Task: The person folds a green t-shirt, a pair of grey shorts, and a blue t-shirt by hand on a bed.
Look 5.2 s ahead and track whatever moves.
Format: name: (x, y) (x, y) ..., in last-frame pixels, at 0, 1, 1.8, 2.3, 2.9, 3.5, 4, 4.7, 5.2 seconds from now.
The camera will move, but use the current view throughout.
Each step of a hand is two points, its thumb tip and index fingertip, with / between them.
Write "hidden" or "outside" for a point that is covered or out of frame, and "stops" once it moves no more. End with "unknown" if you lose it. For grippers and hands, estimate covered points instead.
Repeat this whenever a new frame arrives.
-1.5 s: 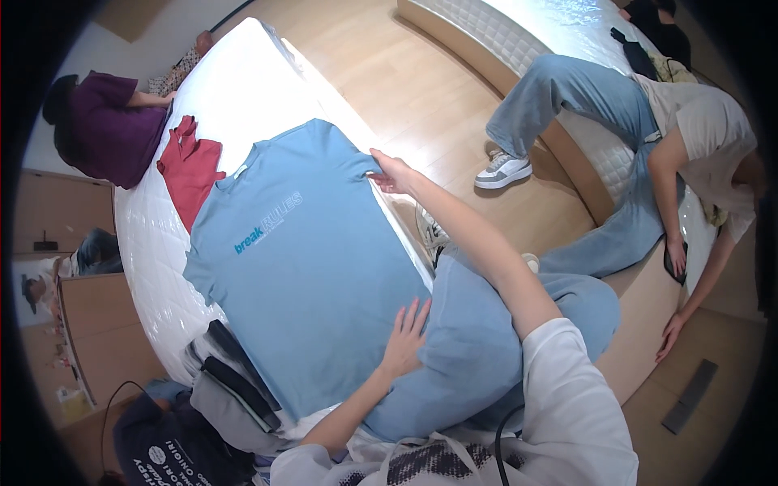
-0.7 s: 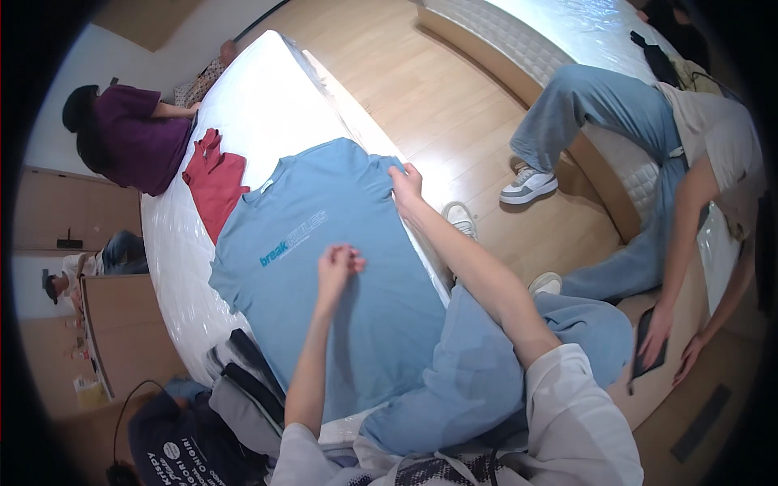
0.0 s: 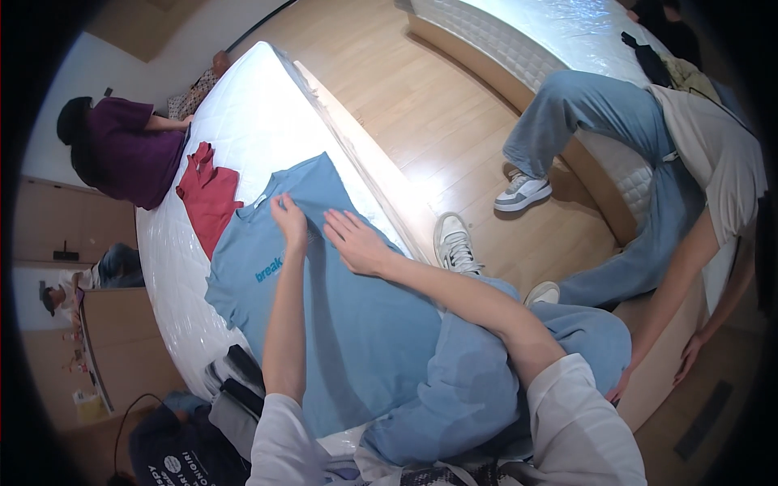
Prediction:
light blue t-shirt: (322, 298) (319, 301) (341, 290) (323, 304) (297, 305) (361, 265) (331, 304) (320, 317) (314, 310)
left hand: (285, 194)/(285, 198) (301, 227)/(295, 235) (335, 184)/(320, 166) (281, 234)/(264, 221) (221, 308)/(225, 312) (284, 307)/(267, 300) (255, 304)/(242, 291) (249, 274)/(239, 256) (215, 273)/(214, 274)
right hand: (343, 250)/(327, 227) (349, 239)/(340, 217) (359, 245)/(352, 222) (364, 252)/(353, 230) (364, 252)/(354, 232) (376, 264)/(366, 241) (367, 256)/(355, 236) (364, 267)/(351, 247) (318, 303)/(307, 292)

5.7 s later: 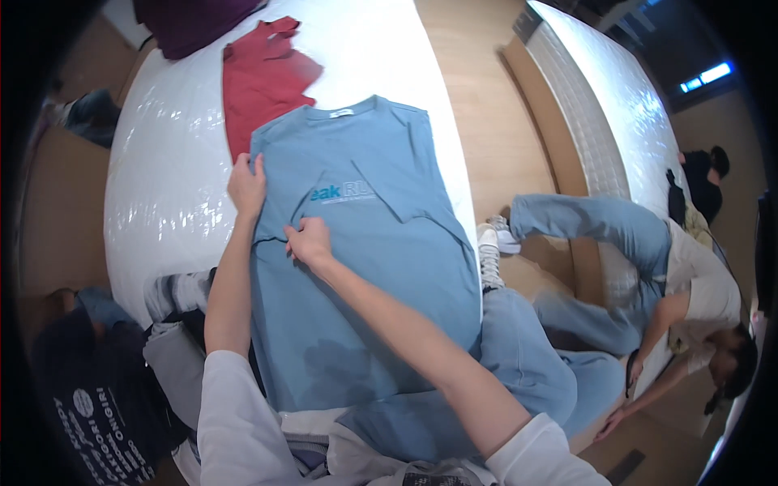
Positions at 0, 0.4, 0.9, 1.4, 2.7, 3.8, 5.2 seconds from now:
light blue t-shirt: (359, 249) (372, 259) (392, 249) (398, 237) (386, 268) (379, 285) (400, 460)
left hand: (261, 157)/(253, 162) (285, 148)/(270, 141) (401, 143)/(383, 138) (403, 149)/(385, 147) (418, 196)/(406, 165) (362, 388)/(351, 359) (216, 427)/(214, 417)
right hand: (288, 228)/(293, 240) (409, 207)/(414, 203) (447, 153)/(448, 147) (434, 115)/(438, 114) (480, 276)/(486, 269) (476, 390)/(472, 379) (566, 399)/(560, 389)

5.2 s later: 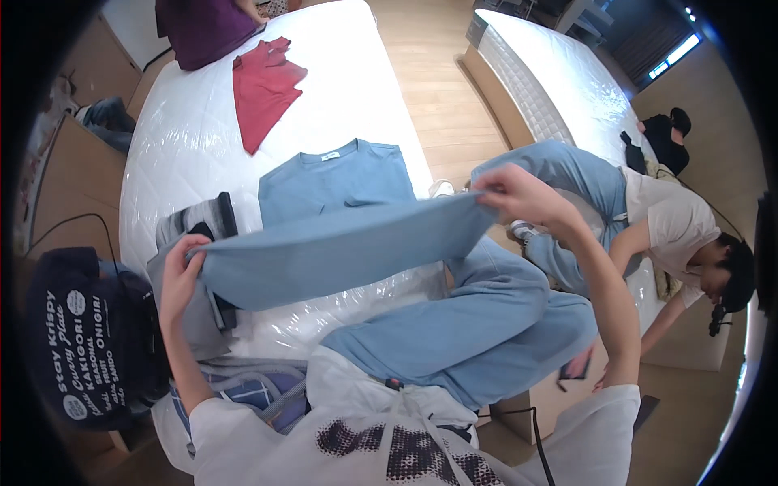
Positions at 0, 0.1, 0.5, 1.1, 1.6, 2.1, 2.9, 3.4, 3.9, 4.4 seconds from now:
light blue t-shirt: (340, 237) (350, 218) (359, 185) (361, 177) (354, 182) (427, 184) (366, 183) (362, 186) (363, 192) (382, 191)
left hand: (204, 247)/(206, 241) (211, 208)/(211, 204) (255, 153)/(249, 153) (277, 138)/(267, 130) (299, 159)/(293, 140) (406, 150)/(399, 138) (332, 220)/(322, 196) (321, 241)/(309, 219) (338, 239)/(327, 214) (334, 245)/(325, 223)
right hand: (483, 199)/(478, 197) (464, 163)/(459, 162) (413, 114)/(416, 120) (396, 122)/(407, 108) (371, 157)/(370, 135) (398, 163)/(396, 136) (390, 194)/(381, 168) (415, 194)/(410, 164) (436, 222)/(429, 194) (463, 217)/(456, 215)

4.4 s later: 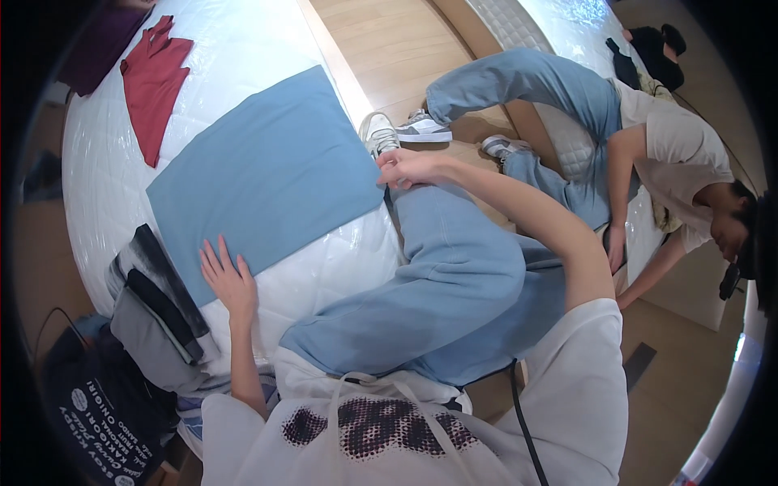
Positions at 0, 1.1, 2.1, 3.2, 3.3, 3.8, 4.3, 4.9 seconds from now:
light blue t-shirt: (267, 182) (277, 176) (283, 162) (270, 173) (264, 177) (343, 149) (344, 136) (301, 160)
left hand: (239, 258)/(222, 237) (222, 239)/(199, 228) (257, 104)/(252, 77) (179, 193)/(150, 201) (181, 212)/(157, 219) (311, 175)/(292, 173) (299, 156)/(286, 158) (194, 196)/(197, 193)
right hand: (384, 182)/(377, 177) (392, 187)/(396, 187) (352, 157)/(375, 148) (352, 169)/(367, 164) (352, 174)/(366, 167) (378, 173)/(384, 166) (385, 136)/(386, 133) (332, 117)/(342, 120)

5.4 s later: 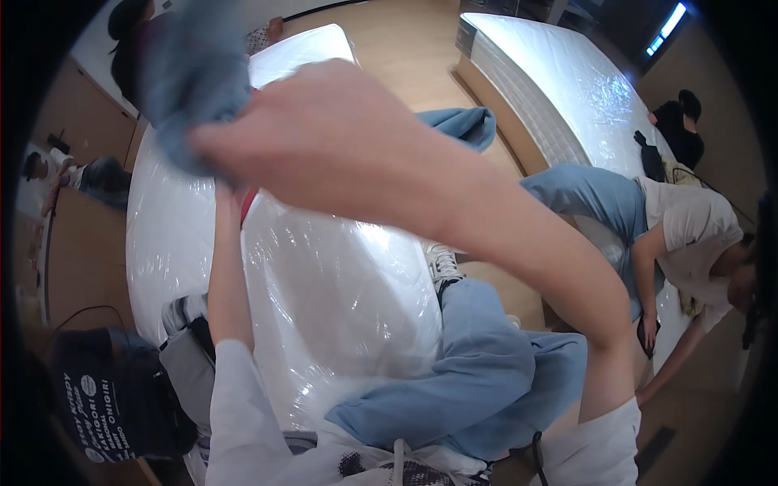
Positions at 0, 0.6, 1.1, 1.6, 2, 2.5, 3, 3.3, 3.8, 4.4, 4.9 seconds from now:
light blue t-shirt: (207, 79) (316, 235) (316, 238) (325, 273) (320, 265) (323, 279) (330, 299) (330, 286) (341, 267) (353, 256) (399, 263)
left hand: (236, 163)/(249, 152) (260, 263)/(263, 274) (279, 294)/(269, 294) (300, 355)/(276, 344) (314, 351)/(318, 327) (293, 365)/(300, 353) (279, 323)/(282, 317) (267, 273)/(273, 272) (270, 244)/(259, 245) (309, 271)/(288, 262) (344, 278)/(326, 269)
right hand: (259, 165)/(279, 154) (357, 317)/(337, 306) (381, 305)/(371, 295) (400, 341)/(385, 330) (393, 324)/(379, 316) (406, 326)/(402, 324) (397, 285)/(397, 291) (381, 237)/(377, 237) (385, 208)/(393, 209) (410, 239)/(410, 238) (428, 240)/(429, 242)

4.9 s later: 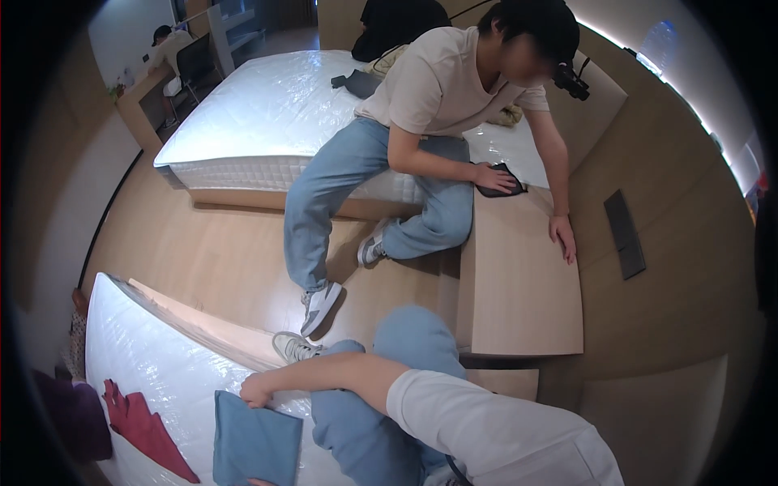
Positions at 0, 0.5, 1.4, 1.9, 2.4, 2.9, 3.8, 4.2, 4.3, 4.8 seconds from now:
light blue t-shirt: (257, 441) (251, 457) (258, 468) outside (266, 478) (261, 469) outside outside stops
left hand: (247, 483)/outside outside outside outside outside outside outside outside outside outside
right hand: (251, 409)/(256, 405) (244, 415)/(251, 412) (251, 431)/(253, 424) (274, 457)/(276, 444) (267, 449)/(277, 431) (248, 435)/(254, 423) outside outside outside outside/(263, 481)

